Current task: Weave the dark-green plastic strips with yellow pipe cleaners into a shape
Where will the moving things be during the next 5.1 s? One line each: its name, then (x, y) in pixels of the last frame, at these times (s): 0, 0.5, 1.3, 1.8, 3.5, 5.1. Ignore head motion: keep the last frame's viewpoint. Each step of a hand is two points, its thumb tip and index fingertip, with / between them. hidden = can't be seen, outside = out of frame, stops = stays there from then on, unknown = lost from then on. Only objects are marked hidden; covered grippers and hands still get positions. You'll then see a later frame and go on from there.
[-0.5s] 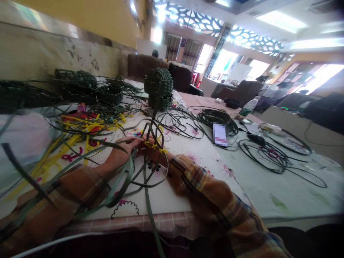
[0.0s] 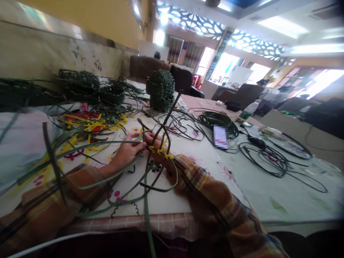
dark-green plastic strips woven with yellow pipe cleaners: (153, 150) (150, 146) (145, 143) (140, 147) (142, 152) (141, 149)
left hand: (149, 144)/(145, 137) (145, 139)/(139, 137) (139, 137)/(136, 139) (140, 140)/(139, 141) (147, 145)/(142, 147) (145, 143)/(142, 147)

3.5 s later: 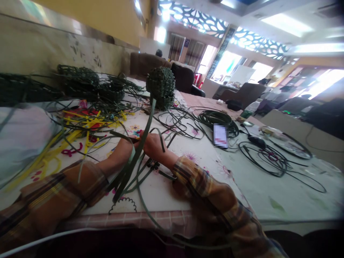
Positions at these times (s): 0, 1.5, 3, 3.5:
right hand: (140, 141)/(140, 140) (141, 142)/(140, 144) (141, 140)/(142, 147) (142, 137)/(141, 138)

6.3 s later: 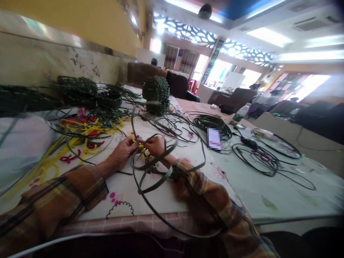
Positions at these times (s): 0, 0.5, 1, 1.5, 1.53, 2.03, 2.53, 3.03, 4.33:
dark-green plastic strips woven with yellow pipe cleaners: (144, 151) (146, 153) (143, 153) (148, 153) (148, 153) (148, 154) (150, 156) (146, 149) (141, 143)
left hand: (143, 144)/(140, 142) (143, 144)/(142, 144) (139, 147)/(138, 145) (142, 145)/(140, 143) (142, 146)/(141, 144) (142, 146)/(141, 148) (144, 152)/(143, 152) (142, 145)/(140, 148) (139, 138)/(136, 141)

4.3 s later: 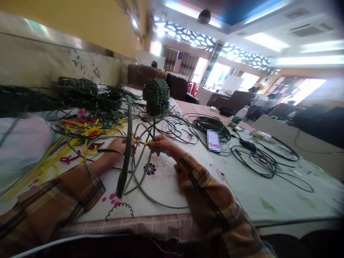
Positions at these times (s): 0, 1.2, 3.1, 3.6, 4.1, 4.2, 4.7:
dark-green plastic strips woven with yellow pipe cleaners: (141, 144) (141, 149) (130, 134) (132, 135) (136, 138) stops
left hand: (140, 140)/(137, 143) (140, 142)/(137, 146) (122, 128)/(122, 132) (124, 129)/(125, 134) (127, 133)/(128, 136) stops

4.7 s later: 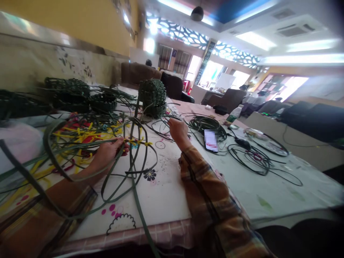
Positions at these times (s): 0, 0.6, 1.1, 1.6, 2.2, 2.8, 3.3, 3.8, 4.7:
dark-green plastic strips woven with yellow pipe cleaners: (134, 143) (131, 142) (140, 150) (139, 151) (148, 147) (159, 142) (163, 140) (147, 151) (155, 145)
left hand: (123, 139)/(126, 141) (119, 136)/(120, 138) (132, 143)/(134, 145) (133, 142)/(132, 149) (139, 146)/(136, 153) (131, 149)/(131, 143) (139, 160)/(139, 161) (145, 157)/(141, 159) (132, 149)/(130, 150)
right hand: (168, 123)/(169, 125) (149, 143)/(152, 145) (151, 148)/(151, 151) (134, 162)/(134, 153) (148, 144)/(147, 151) (160, 137)/(157, 141) (165, 134)/(163, 137) (147, 146)/(146, 150) (157, 139)/(157, 142)

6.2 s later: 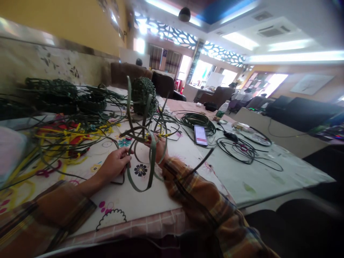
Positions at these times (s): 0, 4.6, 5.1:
dark-green plastic strips woven with yellow pipe cleaners: (149, 138) (128, 153) (137, 168)
left hand: (135, 156)/(134, 155) (116, 139)/(116, 146) (135, 150)/(132, 159)
right hand: (151, 133)/(151, 136) (140, 151)/(135, 151) (129, 144)/(129, 148)

